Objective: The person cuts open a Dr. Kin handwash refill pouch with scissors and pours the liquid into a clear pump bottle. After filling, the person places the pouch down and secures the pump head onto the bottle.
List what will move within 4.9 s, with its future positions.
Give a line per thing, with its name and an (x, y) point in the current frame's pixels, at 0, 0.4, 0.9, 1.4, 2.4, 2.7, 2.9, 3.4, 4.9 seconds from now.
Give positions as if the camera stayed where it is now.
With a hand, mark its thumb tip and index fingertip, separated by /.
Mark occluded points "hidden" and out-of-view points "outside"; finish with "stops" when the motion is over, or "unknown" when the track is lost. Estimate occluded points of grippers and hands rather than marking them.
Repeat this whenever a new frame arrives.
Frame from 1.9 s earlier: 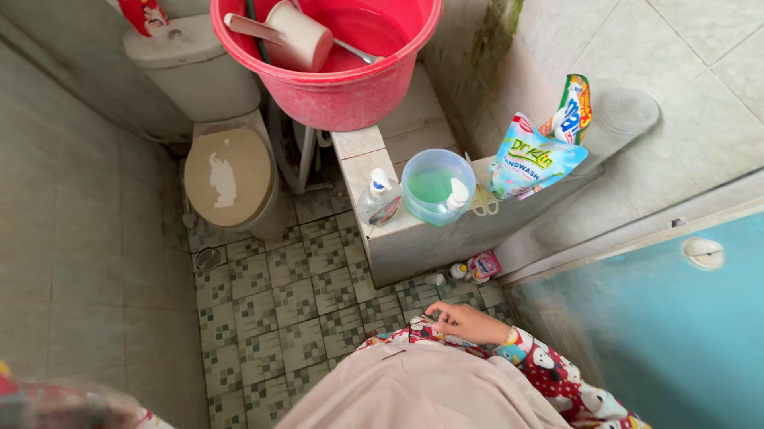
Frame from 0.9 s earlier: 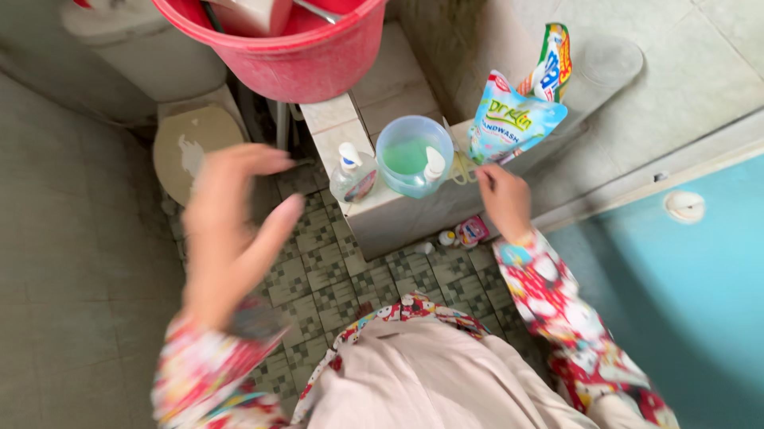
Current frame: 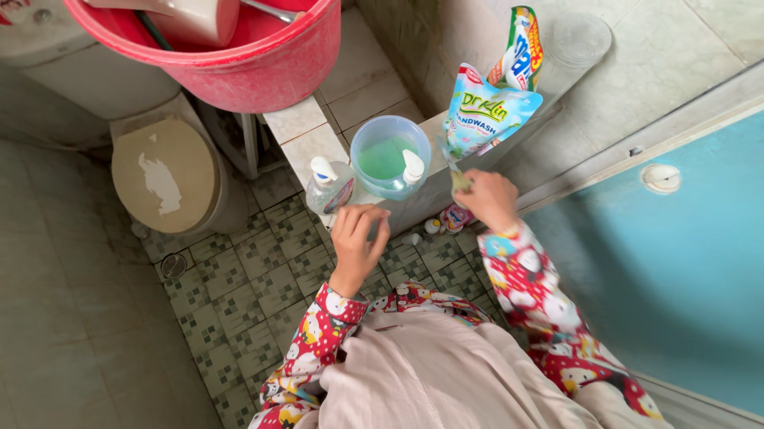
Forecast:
scissors with pale yellow handles: (456, 174) (536, 169) (565, 118) (537, 115) (542, 146) (535, 142) (535, 139) (529, 134) (515, 127)
blue Dr Klin handwash refill pouch: (482, 117) (482, 117) (516, 110) (484, 121) (491, 128) (488, 134) (487, 134) (482, 135) (475, 134)
left hand: (384, 218)/(385, 212) (458, 169)/(462, 149) (515, 82)/(523, 75) (505, 81)/(506, 79) (525, 97)/(523, 94) (532, 99)/(529, 96) (531, 100)/(528, 96) (528, 97)/(522, 96) (522, 94)/(515, 94)
right hand: (457, 193)/(465, 180) (521, 191)/(526, 174) (537, 124)/(559, 114) (500, 121)/(520, 115) (521, 170)/(546, 146) (514, 166)/(541, 139) (515, 166)/(542, 139) (507, 162)/(533, 136) (487, 143)/(518, 117)

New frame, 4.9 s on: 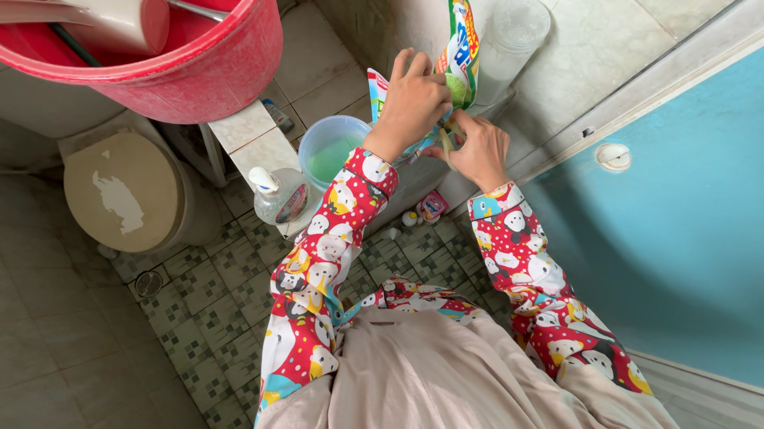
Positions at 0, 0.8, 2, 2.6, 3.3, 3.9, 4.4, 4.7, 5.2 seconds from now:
scissors with pale yellow handles: (446, 135) (446, 138) (438, 129) (434, 129) (512, 184) (496, 202) (461, 158) hidden hidden
blue Dr Klin handwash refill pouch: (415, 141) (416, 143) (408, 140) (394, 123) (403, 123) stops
small blue pouch corner piece: hidden hidden hidden (468, 98) (480, 178) (446, 146) hidden hidden hidden
left hand: (446, 102)/(440, 101) (448, 104)/(446, 104) (441, 94)/(441, 92) (459, 87)/(455, 86) (469, 179)/(468, 177) (435, 136)/(434, 139) (432, 159)/(433, 152) (399, 230)/(397, 228) (278, 203)/(236, 184)
right hand: (420, 153)/(449, 123) (419, 151)/(451, 124) (411, 148)/(441, 121) (412, 135)/(437, 118) (487, 205)/(489, 184) (499, 213)/(499, 192) (467, 172)/(465, 152) (428, 151)/(427, 141) (417, 184)/(412, 180)

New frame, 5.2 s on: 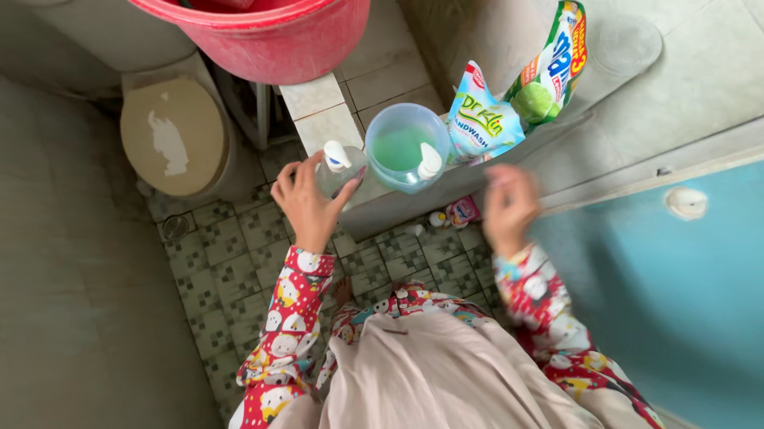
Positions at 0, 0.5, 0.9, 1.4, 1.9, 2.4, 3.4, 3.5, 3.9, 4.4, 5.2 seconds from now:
white pump head with dip tube: (337, 156) (347, 159) (338, 163) hidden hidden hidden (383, 89) (385, 82) (344, 127) stops
left hand: (355, 177)/(319, 152) (343, 190)/(335, 157) (344, 191)/(338, 156) (347, 182)/(337, 158) (348, 185)/(341, 163) (349, 185)/(337, 162) (355, 186)/(325, 131) (340, 178)/(304, 126) (286, 146)/(280, 131) (309, 148)/(294, 134) (320, 207)/(304, 199)
right hand: (498, 179)/(495, 174) (317, 168)/(333, 154) (331, 164)/(344, 118) (355, 167)/(360, 157) (322, 166)/(336, 156) (338, 156)/(354, 150) (400, 93)/(386, 75) (406, 88)/(390, 66) (362, 133)/(352, 117) (361, 137)/(344, 109) (481, 86)/(501, 70)

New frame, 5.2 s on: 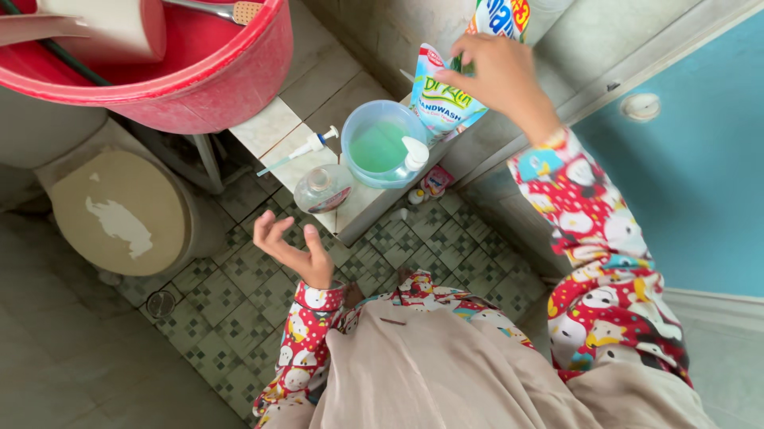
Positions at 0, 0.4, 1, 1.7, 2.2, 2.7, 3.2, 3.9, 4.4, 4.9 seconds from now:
blue Dr Klin handwash refill pouch: (445, 98) (479, 92) (535, 193) (455, 218) (410, 169) (400, 161) (397, 158) (393, 158) stops
left hand: (309, 225)/(291, 221) (366, 230)/(361, 226) (520, 226)/(513, 179) (434, 224)/(435, 210) (386, 178)/(388, 156) (414, 184)/(422, 165) (412, 180)/(421, 162) (414, 178)/(423, 158) stops
right hand: (443, 80)/(458, 61) (497, 52)/(508, 53) (564, 146)/(554, 152) (533, 184)/(530, 176) (444, 146)/(445, 155) (411, 129)/(420, 139) (406, 125)/(417, 137) (396, 123)/(402, 122) (392, 123)/(400, 126) (380, 123)/(391, 127)

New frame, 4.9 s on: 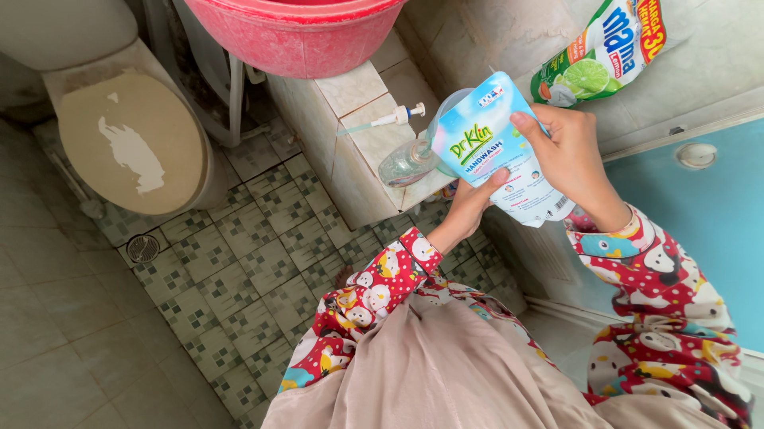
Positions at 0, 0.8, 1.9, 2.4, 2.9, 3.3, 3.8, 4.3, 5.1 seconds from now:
left hand: (503, 173)/(505, 156) (498, 169)/(500, 151) (495, 169)/(498, 151) (493, 168)/(500, 150) (492, 165)/(498, 147) (491, 163)/(501, 144) stops
right hand: (513, 115)/(513, 120) (507, 112)/(512, 122) (503, 114)/(515, 124) (497, 113)/(503, 122) (491, 109)/(504, 122) (488, 108)/(498, 117) (484, 106)/(492, 114) (480, 107)/(488, 110) (476, 106)/(482, 110)

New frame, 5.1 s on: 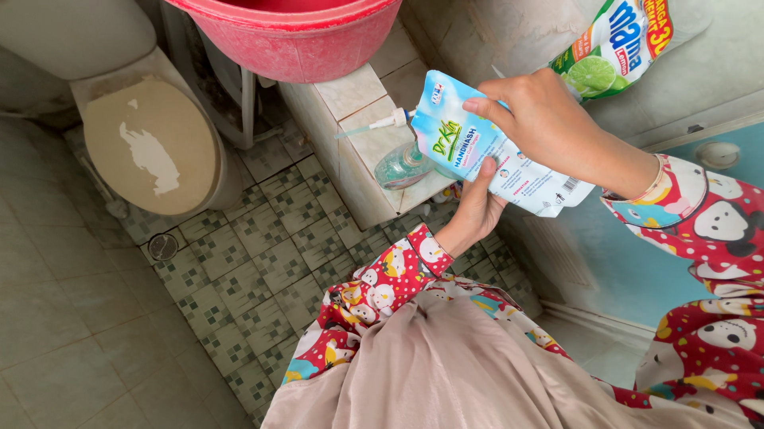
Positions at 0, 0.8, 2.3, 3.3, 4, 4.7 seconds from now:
blue Dr Klin handwash refill pouch: (487, 148) (486, 148) (481, 148) (475, 146) stops
left hand: (489, 159)/(505, 140) (485, 157)/(502, 138) (480, 155)/(501, 136) (476, 151)/(495, 129) stops
right hand: (470, 106)/(478, 111) (463, 104)/(481, 110) (451, 104)/(467, 111) (441, 103)/(458, 108) (438, 100)/(453, 103) (436, 99)/(455, 103)

